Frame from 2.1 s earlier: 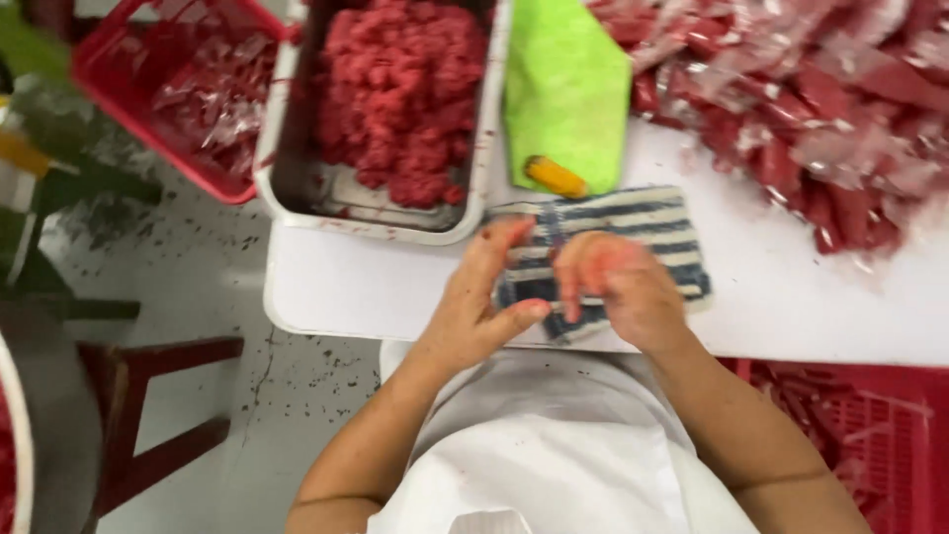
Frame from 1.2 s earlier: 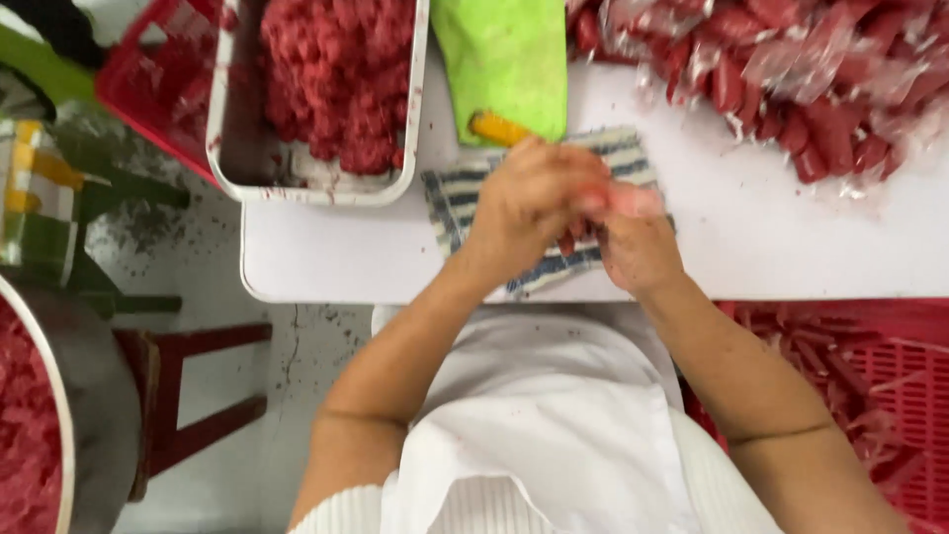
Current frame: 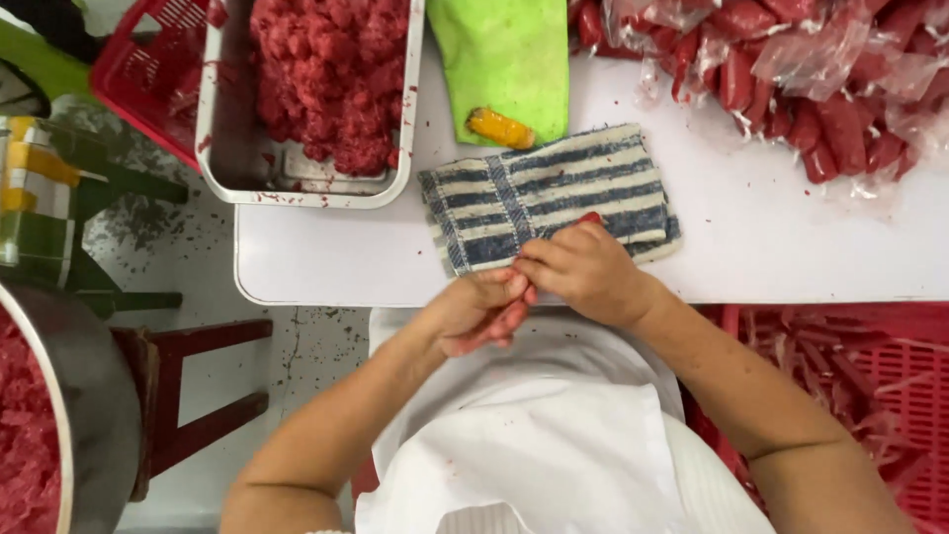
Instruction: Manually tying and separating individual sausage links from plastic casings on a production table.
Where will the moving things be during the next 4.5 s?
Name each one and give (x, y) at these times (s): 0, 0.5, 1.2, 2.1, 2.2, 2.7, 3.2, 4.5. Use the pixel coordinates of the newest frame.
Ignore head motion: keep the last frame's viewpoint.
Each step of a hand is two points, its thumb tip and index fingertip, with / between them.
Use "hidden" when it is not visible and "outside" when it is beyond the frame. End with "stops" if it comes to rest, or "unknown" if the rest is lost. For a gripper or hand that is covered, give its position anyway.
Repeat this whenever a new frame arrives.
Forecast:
red sausage in plastic casing: (575, 234) (542, 286) (544, 250) (556, 215) (567, 212) (653, 318) hidden hidden
left hand: (524, 283)/(534, 302) (558, 265)/(570, 269) (564, 230)/(556, 246) (576, 224)/(563, 181) (581, 215)/(589, 194) (616, 245)/(615, 243) (658, 264)/(673, 253) (574, 280)/(579, 242)
right hand: (530, 281)/(524, 270) (582, 268)/(582, 260) (585, 228)/(567, 238) (567, 208)/(605, 161) (566, 210)/(595, 173) (659, 316)/(655, 331) (879, 165)/(897, 140) (657, 193)/(605, 181)

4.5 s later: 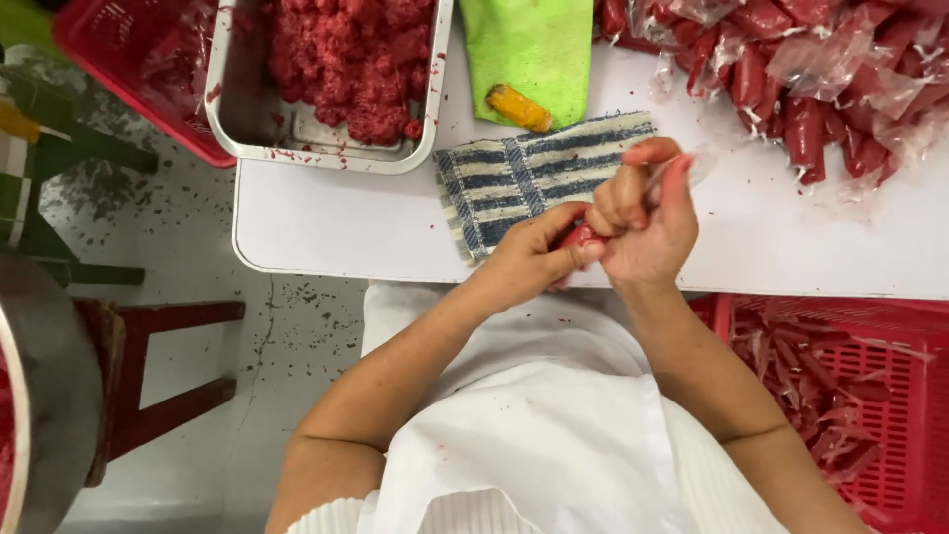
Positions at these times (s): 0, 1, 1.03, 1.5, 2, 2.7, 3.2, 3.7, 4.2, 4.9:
red sausage in plastic casing: (584, 234) (514, 268) (513, 269) (448, 248) (312, 311) (555, 174) (582, 193) (561, 204) (560, 260) (558, 225)
left hand: (597, 252)/(601, 216) (532, 287)/(501, 281) (528, 292)/(492, 285) (470, 253)/(437, 265) (322, 321)/(341, 309) (545, 156)/(566, 155) (569, 185)/(573, 186) (525, 267)/(529, 282) (563, 253)/(578, 246) (574, 215)/(561, 232)
right hand: (697, 162)/(646, 148) (539, 232)/(562, 249) (543, 231)/(567, 248) (467, 202)/(502, 203) outside (541, 175)/(547, 158) (594, 184)/(590, 207) (542, 252)/(531, 253) (601, 239)/(602, 229) (596, 201)/(583, 219)

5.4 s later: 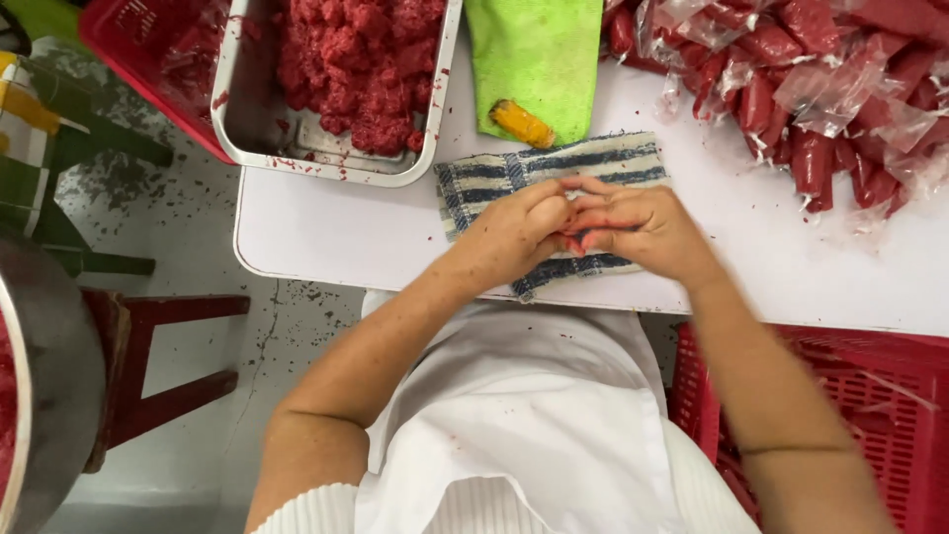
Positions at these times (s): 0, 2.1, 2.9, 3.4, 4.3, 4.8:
red sausage in plastic casing: hidden outside (532, 224) (488, 239) (311, 330) (426, 278)
left hand: (580, 250)/(563, 227) (577, 216)/(585, 199) (549, 235)/(522, 244) (506, 248)/(476, 262) (336, 342)/(312, 348) (461, 268)/(450, 269)
right hand: (575, 238)/(570, 224) outside (572, 219)/(537, 181) (526, 211)/(531, 228) (361, 93)/(362, 84) (433, 219)/(437, 254)

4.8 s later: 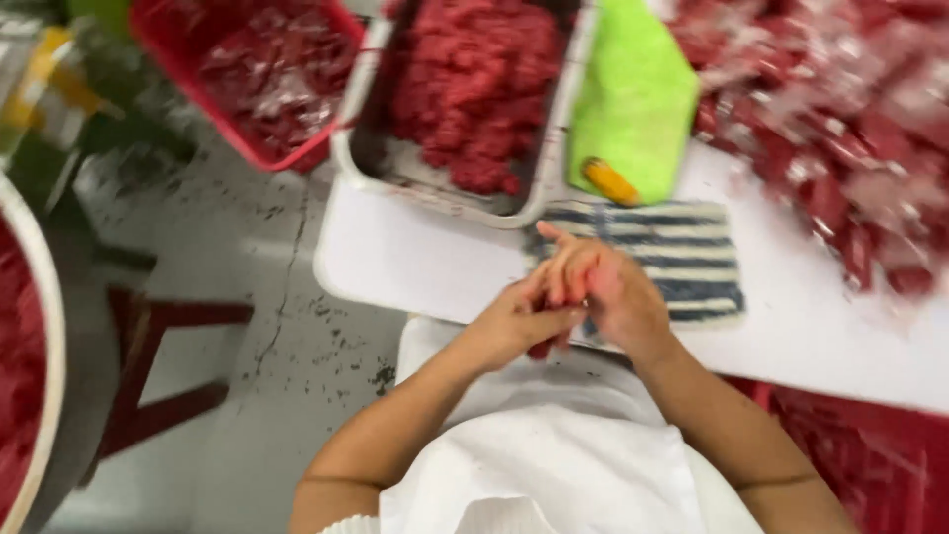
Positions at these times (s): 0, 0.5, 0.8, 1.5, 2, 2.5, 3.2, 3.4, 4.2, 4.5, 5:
red sausage in plastic casing: (552, 326) (688, 301) (717, 300) (685, 403) (684, 229) (686, 293) (661, 298) (644, 275) (742, 390) hidden hidden
left hand: (577, 319)/(562, 318) (729, 244)/(713, 287) (734, 292)/(740, 287) (669, 351)/(665, 353) (689, 274)/(694, 287) (692, 337)/(688, 289) (663, 303)/(662, 278) (675, 293)/(658, 272) (694, 293)/(707, 294) (680, 291)/(705, 273) (673, 279)/(678, 271)
right hand: (596, 276)/(570, 306) (673, 290)/(661, 296) (725, 286)/(708, 304) (717, 394)/(706, 389) (707, 262)/(702, 265) (688, 295)/(685, 304) (665, 282)/(668, 277) (660, 267)/(685, 239) (745, 390)/(730, 399) (931, 312)/(934, 302) outside

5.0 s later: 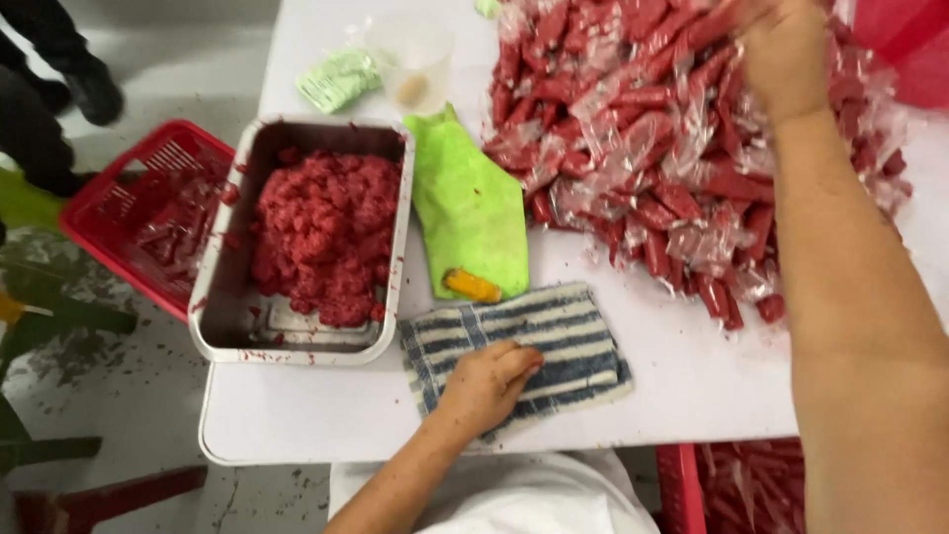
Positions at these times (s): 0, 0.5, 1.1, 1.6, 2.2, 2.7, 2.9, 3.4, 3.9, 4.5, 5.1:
red sausage in plastic casing: (718, 24) (650, 160) (545, 371) (500, 396) (460, 397) (405, 414) (381, 434) (316, 482) (463, 393) (536, 369) (511, 476)
left hand: (534, 364)/(538, 356) (534, 366)/(540, 357) (557, 344)/(540, 269) (518, 406)/(490, 413) (473, 407)/(439, 421) (442, 429)/(429, 410) (404, 438)/(371, 453) (337, 495)/(327, 507) (464, 410)/(470, 352) (483, 340)/(479, 309) (462, 482)/(478, 483)
right hand: (739, 13)/(739, 43) (715, 44)/(719, 54) (578, 288)/(564, 297) (534, 387)/(494, 342) (495, 363)/(504, 387) (407, 389)/(427, 395) (402, 388)/(429, 384) (392, 261)/(381, 251) (453, 379)/(437, 371) (537, 369)/(535, 380) (535, 477)/(523, 488)

